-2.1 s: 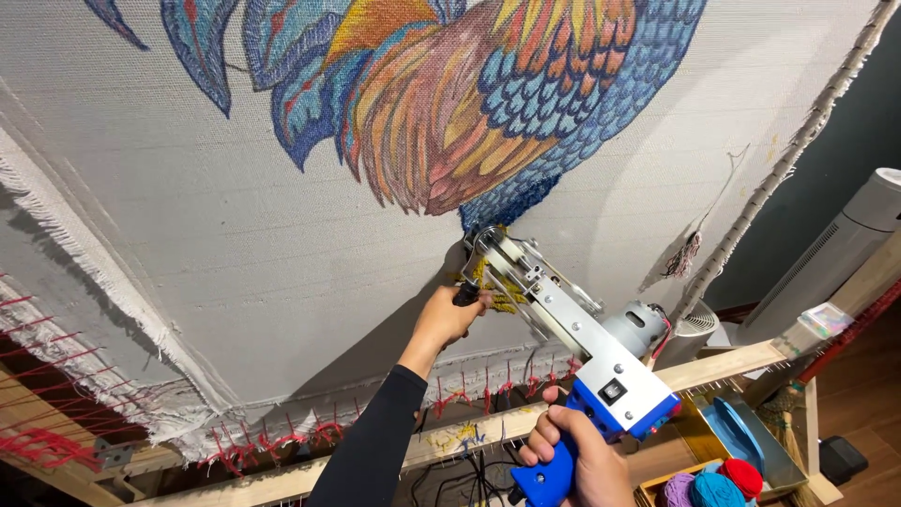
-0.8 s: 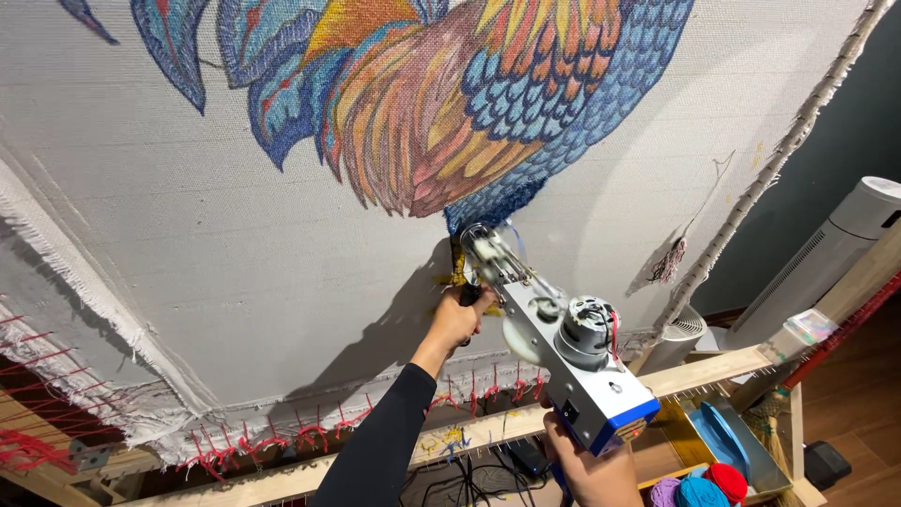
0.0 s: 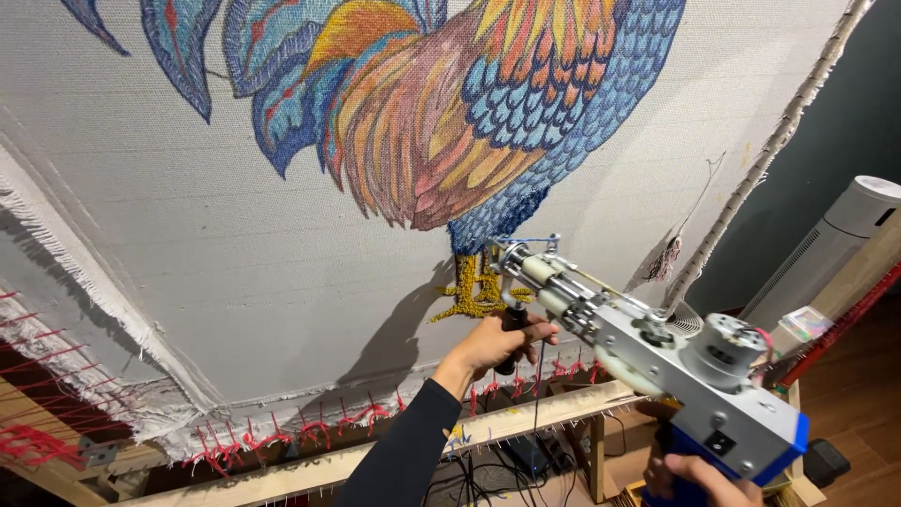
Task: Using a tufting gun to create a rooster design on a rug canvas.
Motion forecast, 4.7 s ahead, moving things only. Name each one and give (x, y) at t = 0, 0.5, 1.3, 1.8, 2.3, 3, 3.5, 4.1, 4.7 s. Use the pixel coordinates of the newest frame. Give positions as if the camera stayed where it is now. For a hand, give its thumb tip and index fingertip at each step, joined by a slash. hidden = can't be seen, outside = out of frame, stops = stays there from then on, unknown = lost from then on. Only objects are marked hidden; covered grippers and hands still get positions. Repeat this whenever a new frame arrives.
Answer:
silver and blue tufting gun: (659, 359) (691, 356) (672, 358) (658, 358) (642, 362) (637, 358) (596, 337) (562, 331) (586, 337)
left hand: (546, 328)/(553, 331) (485, 264)/(501, 266) (484, 275)/(485, 281) (546, 343)/(548, 307) (546, 339)/(541, 341) (546, 345)/(540, 341) (533, 303)/(531, 310) (512, 305)/(517, 300) (512, 296)/(513, 297)
right hand: (662, 453)/(655, 427) (701, 460)/(683, 427) (693, 461)/(664, 418) unknown

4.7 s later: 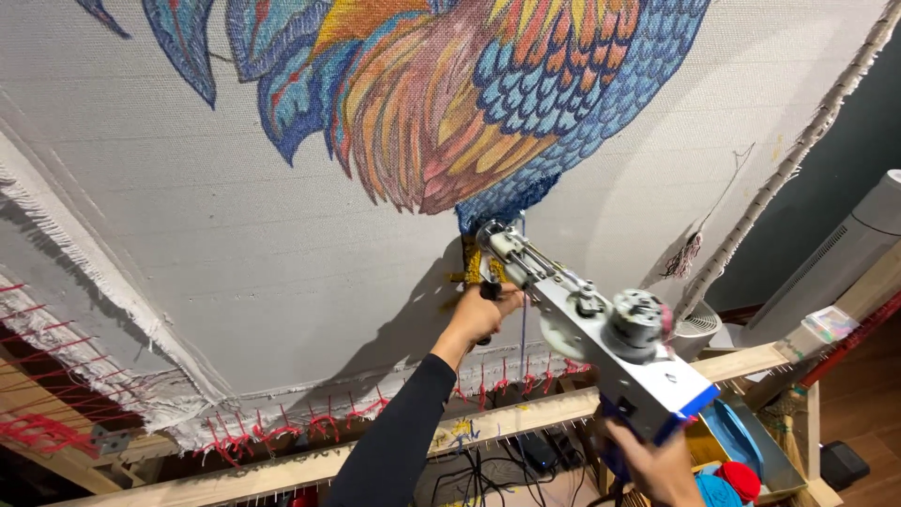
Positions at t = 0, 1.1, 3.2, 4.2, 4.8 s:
silver and blue tufting gun: (594, 338) (671, 359) (629, 351) (575, 338) (617, 340)
left hand: (519, 295)/(521, 295) (553, 326)/(564, 327) (540, 327)/(537, 338) (509, 289)/(506, 302) (521, 316)/(519, 313)
right hand: (613, 429)/(616, 412) (707, 464)/(676, 419) (659, 495)/(644, 464) (583, 424)/(584, 401) (644, 441)/(632, 424)

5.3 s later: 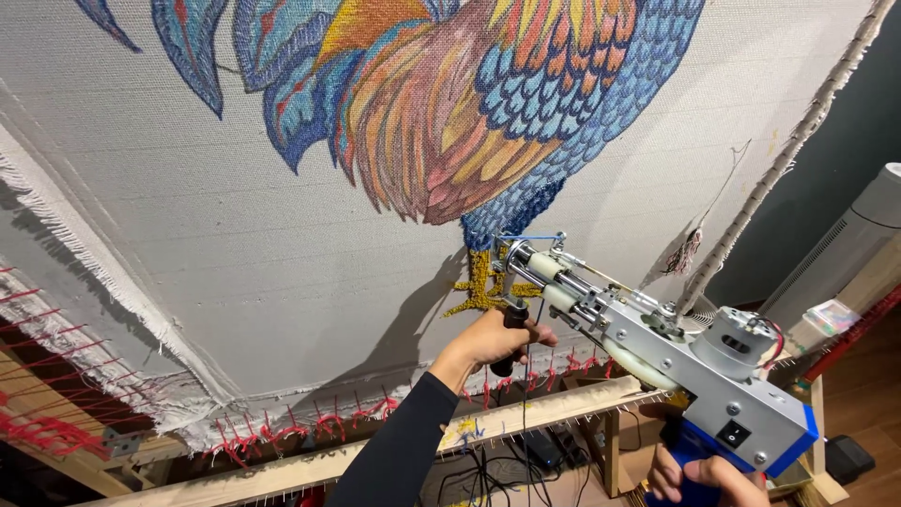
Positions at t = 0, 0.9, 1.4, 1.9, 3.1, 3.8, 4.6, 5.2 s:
silver and blue tufting gun: (659, 355) (626, 349) (574, 334) (587, 326) (696, 353) (715, 344) (680, 364) (661, 355)
left hand: (545, 331)/(549, 340) (523, 322)/(530, 324) (487, 298)/(488, 302) (493, 289)/(493, 294) (569, 310)/(578, 314) (467, 249)/(463, 245) (549, 344)/(541, 306) (551, 333)/(547, 339)
right hand: (702, 471)/(660, 419) (656, 453)/(622, 404) (568, 419)/(550, 401) (578, 406)/(561, 391) (723, 454)/(689, 441) (738, 457)/(697, 424) (719, 463)/(673, 456) (696, 455)/(663, 403)

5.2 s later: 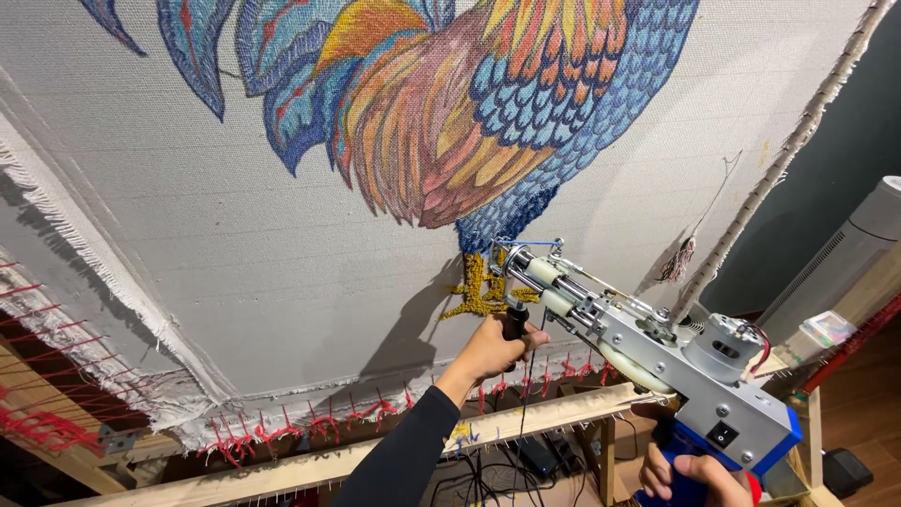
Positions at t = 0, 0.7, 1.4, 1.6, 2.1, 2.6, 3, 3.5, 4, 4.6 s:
silver and blue tufting gun: (655, 361) (632, 355) (571, 338) (575, 333) (572, 328) (567, 335) (571, 331) (570, 333) (631, 345) (681, 360)
left hand: (545, 337)/(542, 344) (531, 345)/(521, 346) (472, 305)/(463, 304) (462, 298)/(450, 296) (465, 294)/(454, 292) (472, 292)/(462, 297) (479, 289)/(473, 290) (482, 288)/(484, 286) (537, 316)/(530, 288) (545, 333)/(558, 333)
right hand: (688, 461)/(656, 409) (666, 453)/(641, 413) (543, 418)/(524, 392) (544, 408)/(531, 391) (547, 404)/(536, 393) (542, 414)/(535, 398) (547, 407)/(542, 388) (553, 415)/(558, 401) (642, 444)/(641, 430) (699, 461)/(676, 430)

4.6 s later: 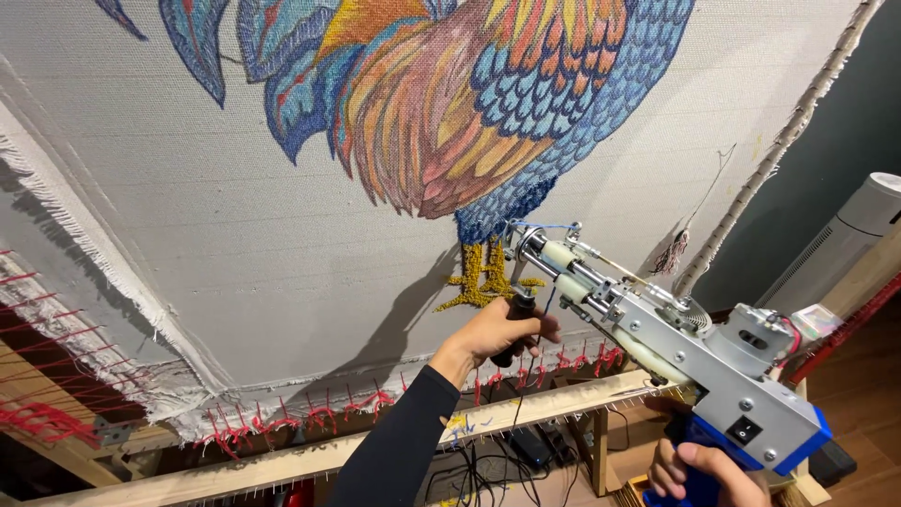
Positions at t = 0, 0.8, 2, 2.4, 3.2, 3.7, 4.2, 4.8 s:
silver and blue tufting gun: (673, 352) (638, 343) (586, 312) (579, 316) (583, 319) (586, 315) (625, 326) (679, 349)
left hand: (540, 325)/(553, 325) (517, 345)/(516, 349) (476, 281)/(458, 293) (480, 279)/(470, 292) (493, 276)/(486, 293) (498, 272)/(499, 277) (536, 291)/(536, 298) (572, 303)/(576, 310)
right hand: (689, 450)/(667, 420) (654, 434)/(615, 400) (565, 390)/(549, 378) (561, 395)/(548, 381) (564, 394)/(556, 377) (568, 393)/(562, 375) (630, 417)/(625, 414) (686, 449)/(676, 424)

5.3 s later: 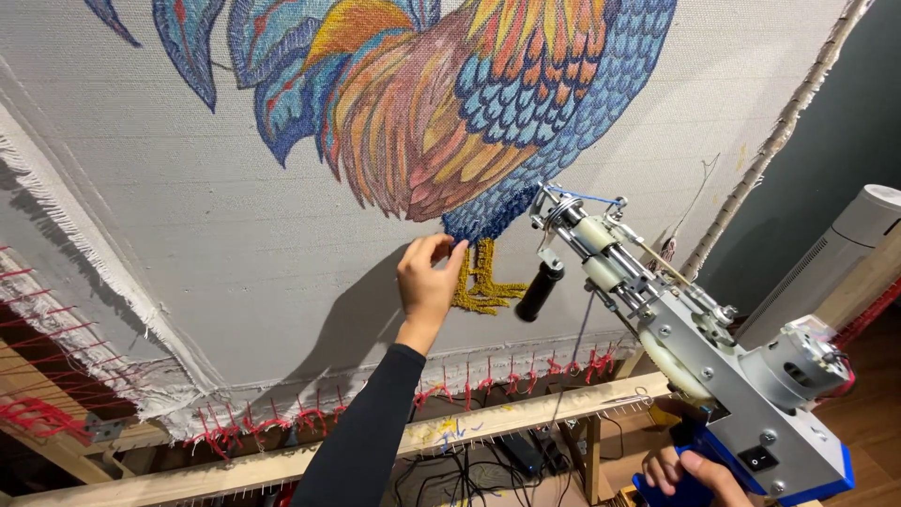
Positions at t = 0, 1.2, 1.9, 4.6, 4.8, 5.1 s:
silver and blue tufting gun: (690, 352) (687, 350) (689, 353) (656, 365) (650, 361) (636, 352)
left hand: (467, 243)/(453, 242) (458, 246)/(454, 246) (460, 247)/(454, 248) (542, 342)/(533, 348) (536, 342)/(532, 343) (539, 339)/(528, 340)
right hand: (691, 457)/(671, 461) (684, 457)/(673, 475) (685, 462)/(673, 480) unknown

